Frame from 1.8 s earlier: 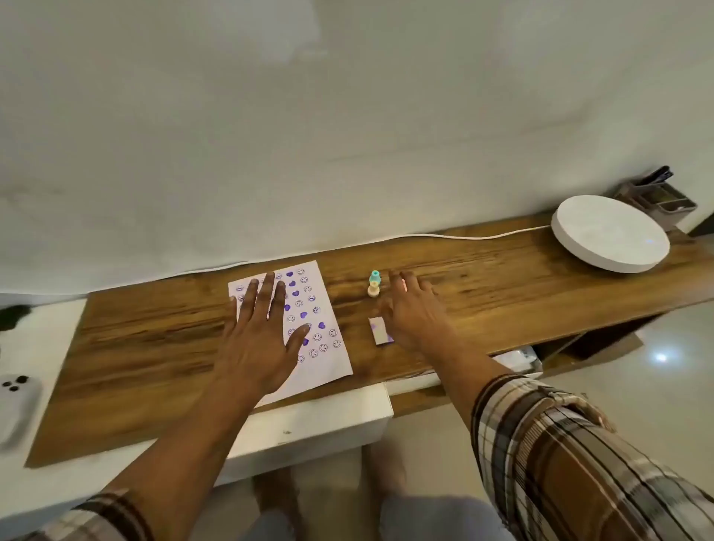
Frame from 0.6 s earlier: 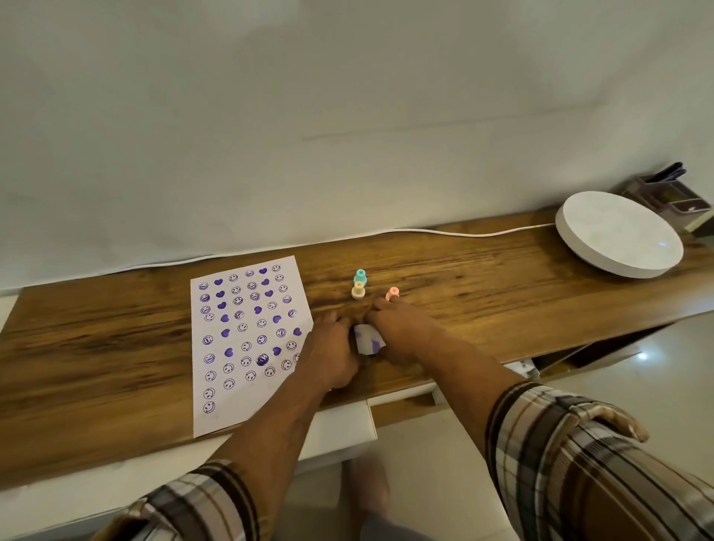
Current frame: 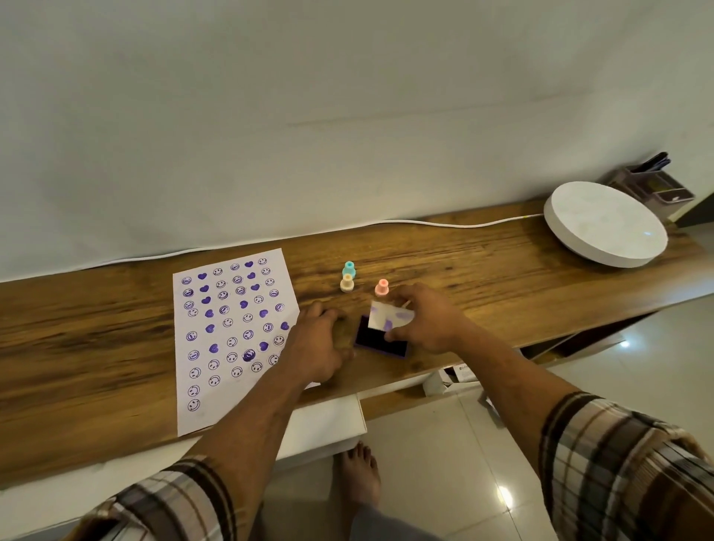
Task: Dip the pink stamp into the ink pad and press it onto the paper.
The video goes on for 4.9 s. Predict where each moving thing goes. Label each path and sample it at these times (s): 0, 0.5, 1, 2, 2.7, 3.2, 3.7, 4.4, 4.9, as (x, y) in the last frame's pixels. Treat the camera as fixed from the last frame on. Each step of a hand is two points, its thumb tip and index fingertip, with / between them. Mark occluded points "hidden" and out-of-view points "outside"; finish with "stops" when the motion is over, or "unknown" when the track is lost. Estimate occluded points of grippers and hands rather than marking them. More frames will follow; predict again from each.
pink stamp: (382, 288) (382, 288) (380, 287) (355, 314) (368, 328) (368, 328) (248, 352) (219, 389) (229, 385)
pink stamp cap: hidden hidden hidden (332, 313) (335, 329) (336, 324) (156, 341) (175, 348) (176, 347)
ink-stained white ink pad cover: (390, 318) (425, 304) (434, 312) stops
left hand: (358, 351)/(344, 310) (369, 354)/(364, 306) (342, 342)/(325, 292) (331, 320)/(333, 312) (332, 339)/(331, 320) (332, 333)/(331, 314) (175, 340)/(169, 340) (183, 349)/(179, 347) (185, 350)/(181, 347)
right hand: (385, 336)/(390, 295) (415, 316)/(439, 294) (381, 292)/(375, 274) (354, 316)/(359, 304) (373, 325)/(373, 314) (370, 333)/(370, 315) (243, 362)/(250, 343) (220, 393)/(222, 381) (229, 391)/(233, 375)

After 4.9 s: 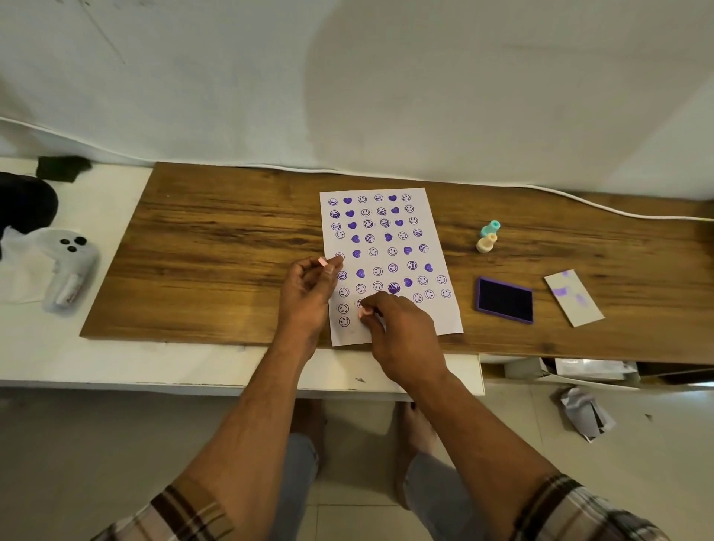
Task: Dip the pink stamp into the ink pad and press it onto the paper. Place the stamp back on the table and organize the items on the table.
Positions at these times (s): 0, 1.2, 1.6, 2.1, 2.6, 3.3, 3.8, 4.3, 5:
pink stamp: (366, 311) (417, 275) (417, 274) (417, 276) (541, 247) (526, 254) stops
pink stamp cap: (322, 261) (400, 274) (401, 275) (403, 274) hidden hidden hidden hidden hidden
ink-stained white ink pad cover: (573, 298) (573, 298) (573, 298) (573, 298) (571, 295) (568, 291) (544, 285) (506, 296) (518, 302)
left hand: (330, 267)/(326, 262) (400, 286)/(398, 262) (403, 285)/(399, 265) (401, 288)/(398, 266) (463, 321)/(452, 283) (500, 316)/(482, 262) (499, 315)/(475, 259) (497, 311)/(475, 260) (429, 279)/(403, 236)
right hand: (363, 317)/(366, 303) (417, 281)/(425, 265) (420, 280)/(426, 265) (425, 282)/(426, 267) (534, 246)/(544, 237) (558, 306)/(594, 266) (534, 308)/(547, 258) (508, 315)/(503, 269) (455, 274)/(462, 242)

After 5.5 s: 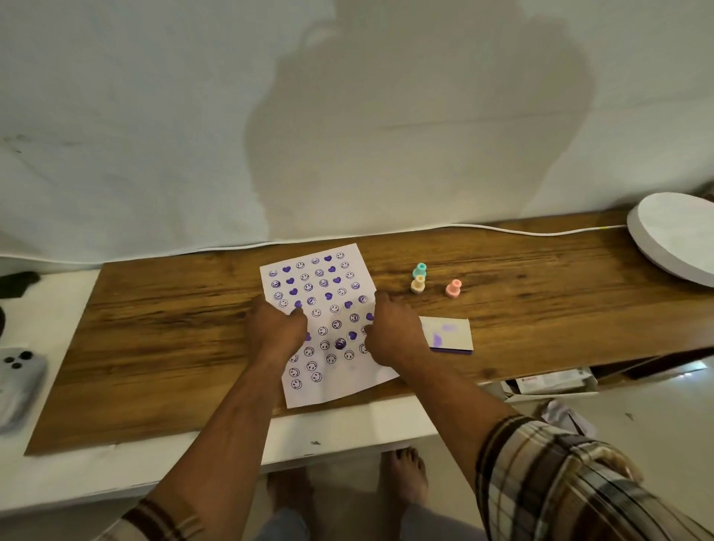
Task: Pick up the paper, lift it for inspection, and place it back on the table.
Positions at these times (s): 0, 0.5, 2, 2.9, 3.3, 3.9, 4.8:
stamped paper sheet: (328, 321) (328, 300) hidden hidden hidden (315, 291) (314, 318)
left hand: (298, 311)/(282, 302) (274, 284)/(285, 281) unknown
right hand: (363, 339)/(376, 302) (372, 302)/(380, 281) unknown

